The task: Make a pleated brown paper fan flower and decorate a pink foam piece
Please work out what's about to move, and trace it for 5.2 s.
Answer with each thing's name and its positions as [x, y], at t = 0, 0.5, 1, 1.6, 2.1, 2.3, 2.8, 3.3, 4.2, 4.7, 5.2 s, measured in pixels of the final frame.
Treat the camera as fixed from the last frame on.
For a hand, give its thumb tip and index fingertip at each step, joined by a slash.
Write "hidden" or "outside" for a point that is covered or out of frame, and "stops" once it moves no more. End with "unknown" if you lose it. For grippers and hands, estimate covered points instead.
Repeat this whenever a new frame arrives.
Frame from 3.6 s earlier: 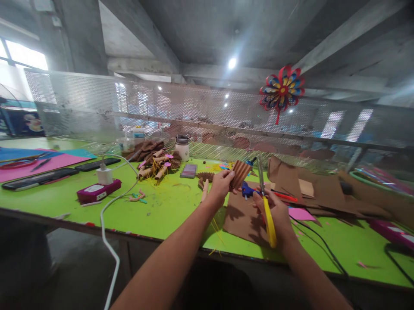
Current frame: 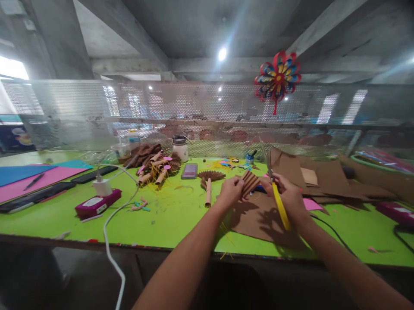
yellow-handled scissors: [277, 195] [274, 194] [271, 195] [272, 197] [272, 196] [271, 195] [271, 195] [267, 194] [265, 194] [263, 195] [261, 197]
pleated brown paper piece: [249, 183] [243, 181] [241, 178] [244, 180] [244, 179] [244, 179] [242, 176] [240, 171] [235, 167] [237, 168] [240, 169]
left hand: [245, 182]/[245, 186] [240, 181]/[240, 186] [238, 179]/[239, 182] [241, 180]/[243, 182] [241, 180]/[242, 182] [241, 179]/[243, 181] [238, 177]/[241, 178] [236, 172]/[240, 173] [231, 169]/[235, 171] [233, 169]/[236, 170] [237, 170]/[239, 171]
right hand: [262, 185]/[266, 176] [263, 186]/[265, 179] [261, 188]/[263, 180] [260, 189]/[262, 181] [260, 189]/[262, 181] [260, 188]/[262, 181] [259, 189]/[261, 181] [256, 190]/[256, 183] [253, 188]/[253, 184] unknown

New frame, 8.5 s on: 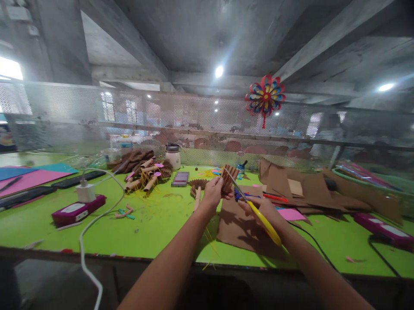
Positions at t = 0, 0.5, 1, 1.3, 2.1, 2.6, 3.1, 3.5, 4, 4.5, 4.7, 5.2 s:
pleated brown paper piece: [228, 179] [229, 180] [229, 181] [229, 182] [234, 181] [235, 181] [236, 182] [236, 182] [237, 182] [240, 184] stops
left hand: [226, 179]/[227, 184] [225, 179]/[227, 184] [225, 180]/[226, 180] [226, 180]/[227, 180] [231, 180]/[232, 181] [233, 181]/[232, 178] [234, 182]/[233, 177] [233, 183]/[234, 178] [233, 182]/[233, 178] [235, 184]/[236, 179] stops

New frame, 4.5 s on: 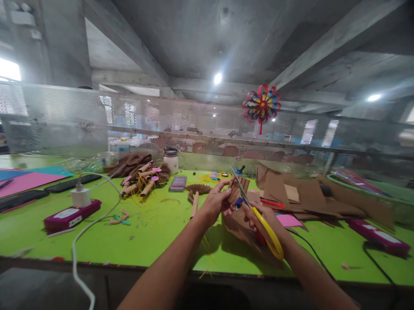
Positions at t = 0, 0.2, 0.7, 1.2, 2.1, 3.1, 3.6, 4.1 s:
yellow-handled scissors: [254, 210] [253, 210] [253, 210] [254, 210] [280, 196] [296, 212] stops
pleated brown paper piece: [238, 189] [238, 190] [238, 189] [238, 189] [232, 194] [233, 208] stops
left hand: [233, 190]/[234, 185] [233, 190]/[234, 185] [233, 190]/[236, 185] [233, 190]/[236, 186] [233, 191]/[233, 192] [234, 206]/[233, 209] [231, 207]/[232, 209] [234, 204]/[233, 207]
right hand: [241, 206]/[240, 209] [242, 206]/[239, 209] [242, 206]/[241, 213] [243, 207]/[242, 214] [268, 195]/[270, 193] [260, 207]/[264, 208] [261, 213]/[261, 214] [349, 295]/[341, 283]

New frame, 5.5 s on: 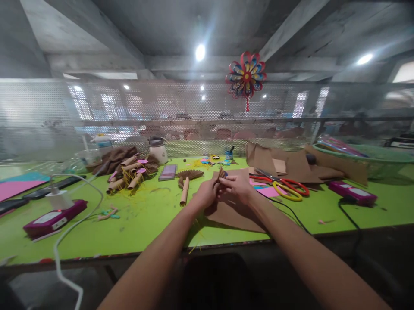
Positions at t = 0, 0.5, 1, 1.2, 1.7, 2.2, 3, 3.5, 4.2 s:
left hand: [221, 184]/[226, 185] [224, 186]/[228, 183] [223, 188]/[223, 188] [222, 184]/[226, 188] [223, 187]/[227, 188] [221, 189]/[227, 190] [224, 181]/[224, 188] [224, 182]/[223, 189] [218, 185]/[219, 189]

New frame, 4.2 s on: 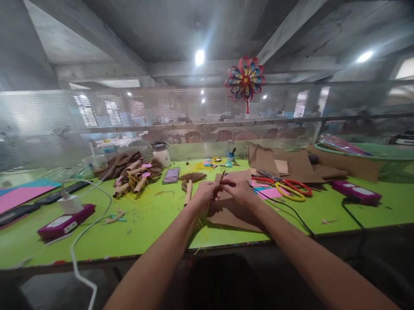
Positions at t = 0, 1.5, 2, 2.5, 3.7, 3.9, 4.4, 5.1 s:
pleated brown paper piece: [221, 180] [227, 182] [224, 189] [223, 184] [223, 184] [222, 184] [221, 182] [224, 187]
brown paper fan flower with tube handle: [190, 184] hidden [190, 184] [192, 161] [209, 167] [214, 167] [208, 167] [214, 170]
left hand: [221, 187]/[222, 191] [204, 177]/[204, 185] [195, 187]/[188, 197] [191, 176]/[187, 179] [216, 185]/[214, 186] [219, 186]/[218, 185] [216, 185]/[214, 185] [220, 188]/[218, 189]
right hand: [221, 187]/[219, 187] [223, 187]/[226, 190] [222, 195]/[221, 188] [219, 194]/[224, 192] [219, 188]/[221, 186] [218, 189]/[219, 187] [228, 184]/[223, 181] [232, 188]/[232, 184]

